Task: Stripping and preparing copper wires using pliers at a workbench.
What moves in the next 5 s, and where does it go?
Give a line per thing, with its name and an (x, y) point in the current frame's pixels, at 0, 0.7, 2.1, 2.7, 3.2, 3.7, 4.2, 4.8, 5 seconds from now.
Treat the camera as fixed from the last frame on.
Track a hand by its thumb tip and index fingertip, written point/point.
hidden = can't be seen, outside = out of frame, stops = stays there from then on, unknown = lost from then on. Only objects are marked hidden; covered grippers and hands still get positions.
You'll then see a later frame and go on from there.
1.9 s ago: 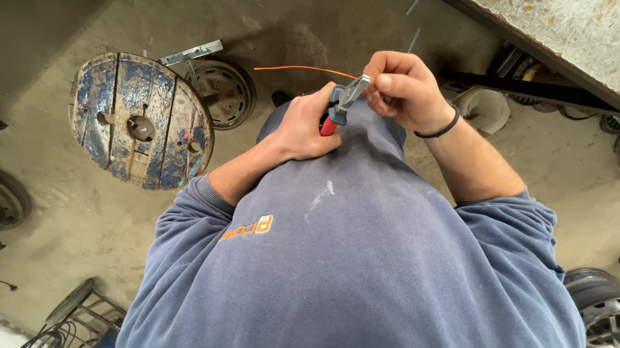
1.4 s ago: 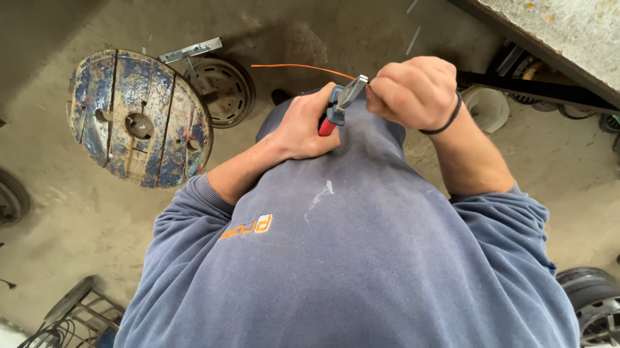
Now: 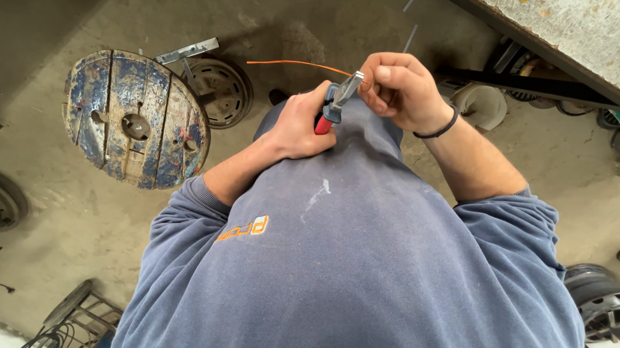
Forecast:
combination pliers with red and dark blue handles: (334, 102) (334, 104) (256, 105) (302, 93) (306, 100) (307, 106) (312, 111) (290, 114) (286, 98)
short piece of copper wire: (304, 63) (302, 68) (210, 57) (304, 28) (306, 33) (310, 36) (317, 44) (311, 54) (314, 46)
small bare metal wire cutters: hidden hidden outside (349, 76) (349, 74) (356, 75) (359, 83) (353, 98) (350, 81)
left hand: (330, 131)/(332, 107) (329, 131)/(331, 106) (274, 136)/(271, 113) (290, 139)/(315, 119) (298, 145)/(321, 124) (297, 150)/(320, 131) (297, 156)/(322, 136) (273, 152)/(286, 140) (274, 139)/(269, 126)
right hand: (384, 69)/(369, 86) (375, 81)/(364, 89) outside (338, 88)/(330, 91) (340, 91)/(335, 93) (343, 89)/(343, 92) (347, 97)/(343, 97) (360, 103)/(359, 95) (383, 76)/(381, 70)

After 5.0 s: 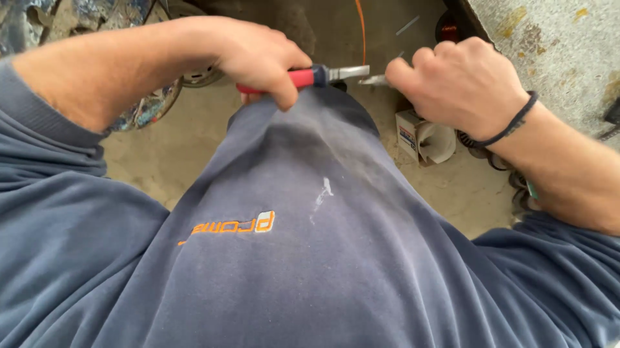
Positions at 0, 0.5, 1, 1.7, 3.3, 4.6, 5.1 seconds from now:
combination pliers with red and dark blue handles: (315, 76) (309, 50) (325, 89) (327, 91) (368, 111) (446, 101) (424, 66)
short piece of copper wire: (363, 34) (352, 9) (363, 33) (359, 32) (397, 65) (466, 48) outside
small bare metal wire cutters: (380, 81) (387, 61) (369, 94) (368, 96) hidden (519, 7) (519, 7)
left hand: (291, 114)/(286, 99) (291, 95)/(293, 76) (310, 134)/(327, 113) (311, 137)/(325, 116) (352, 138)/(364, 115) (437, 127)/(441, 97) (412, 107)/(414, 77)
right hand: (413, 87)/(413, 80) (395, 72)/(399, 65) (376, 103)/(350, 111) (374, 106)/(349, 114) unknown

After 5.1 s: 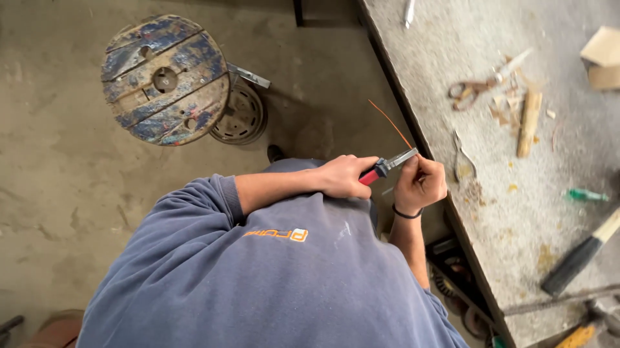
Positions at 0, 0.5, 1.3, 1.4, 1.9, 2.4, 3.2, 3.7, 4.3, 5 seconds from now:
combination pliers with red and dark blue handles: (382, 167) (310, 109) (278, 92) (296, 104) (359, 140) (362, 72) (318, 147) (263, 192) (239, 185) (239, 173)
short piece of copper wire: (393, 126) (340, 73) (290, 72) (305, 83) (357, 122) (366, 65) (343, 77) (275, 121) (267, 135) (249, 135)
left hand: (366, 194)/(374, 174) (295, 139)/(322, 111) (275, 107)/(309, 85) (292, 119)/(325, 94) (360, 155)/(384, 129) (357, 81)/(384, 86) (309, 91)/(341, 103) (237, 127)/(276, 141) (229, 134)/(258, 149) (249, 140)/(252, 142)
right hand: (414, 154)/(416, 162) (350, 91)/(352, 96) (317, 98)/(320, 99) (331, 109)/(335, 110) (386, 139)/(390, 144) (384, 105)/(391, 106) (292, 125)/(322, 127) (263, 155)/(279, 165) (239, 159)/(250, 166) (230, 156)/(252, 167)

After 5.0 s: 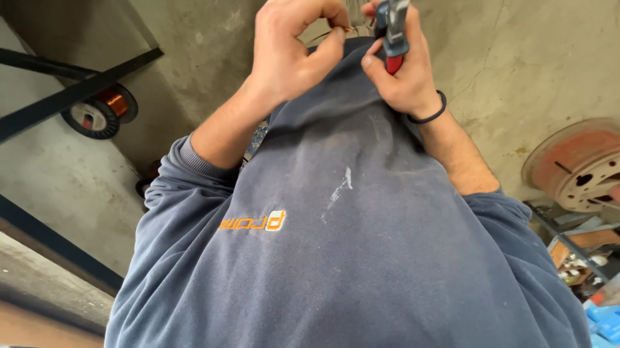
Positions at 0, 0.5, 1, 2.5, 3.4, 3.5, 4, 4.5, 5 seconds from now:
combination pliers with red and dark blue handles: (393, 34) (378, 29) (355, 39) (337, 48) (346, 57) (344, 55) (344, 53) (344, 51) (401, 32)
short piece of copper wire: (327, 35) (353, 24) (333, 36) (324, 47) hidden hidden hidden hidden (302, 58)
left hand: (336, 33)/(338, 24) (342, 32)/(346, 16) (325, 36)/(324, 23) (316, 49)/(313, 37) (324, 61)/(325, 52) (324, 60)/(324, 50) (324, 58)/(324, 46) (319, 55)/(320, 44) (321, 37)/(324, 17)
right hand: (367, 60)/(378, 13) (376, 31)/outside (360, 37)/outside (349, 44)/(349, 24) (350, 47)/(359, 32) (350, 47)/(358, 32) (350, 53)/(355, 36) (358, 51)/(362, 31) (394, 40)/(401, 7)

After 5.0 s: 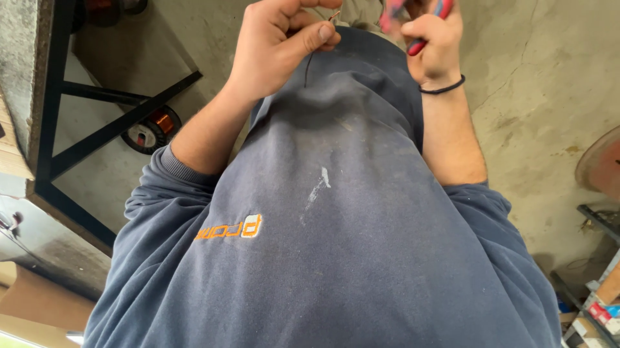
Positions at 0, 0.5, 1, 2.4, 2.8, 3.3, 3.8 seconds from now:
combination pliers with red and dark blue handles: (418, 17) (387, 17) outside outside stops
short piece of copper wire: (314, 48) (322, 62) hidden outside outside outside outside
left hand: (331, 25)/(334, 6) (329, 14)/outside outside outside outside outside outside
right hand: (411, 26)/outside (364, 29)/(360, 23) outside outside outside outside outside

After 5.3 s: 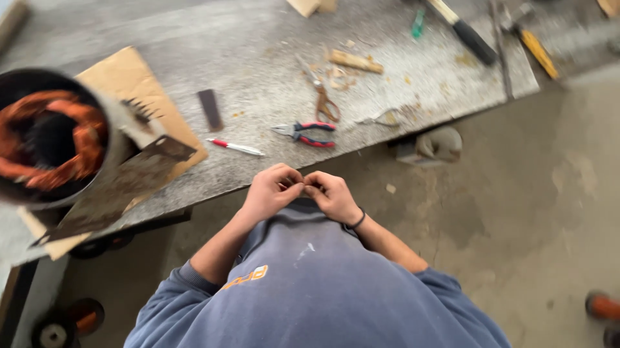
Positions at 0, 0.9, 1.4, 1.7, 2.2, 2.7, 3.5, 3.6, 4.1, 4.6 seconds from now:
left hand: (303, 187)/(301, 183) (305, 183)/(303, 179) (301, 191)/(301, 185) (301, 185)/(298, 181) (302, 186)/(300, 185) (301, 188)/(300, 187) (306, 193)/(302, 192) (305, 193)/(301, 192) (300, 201)/(301, 197) (297, 202)/(298, 198)

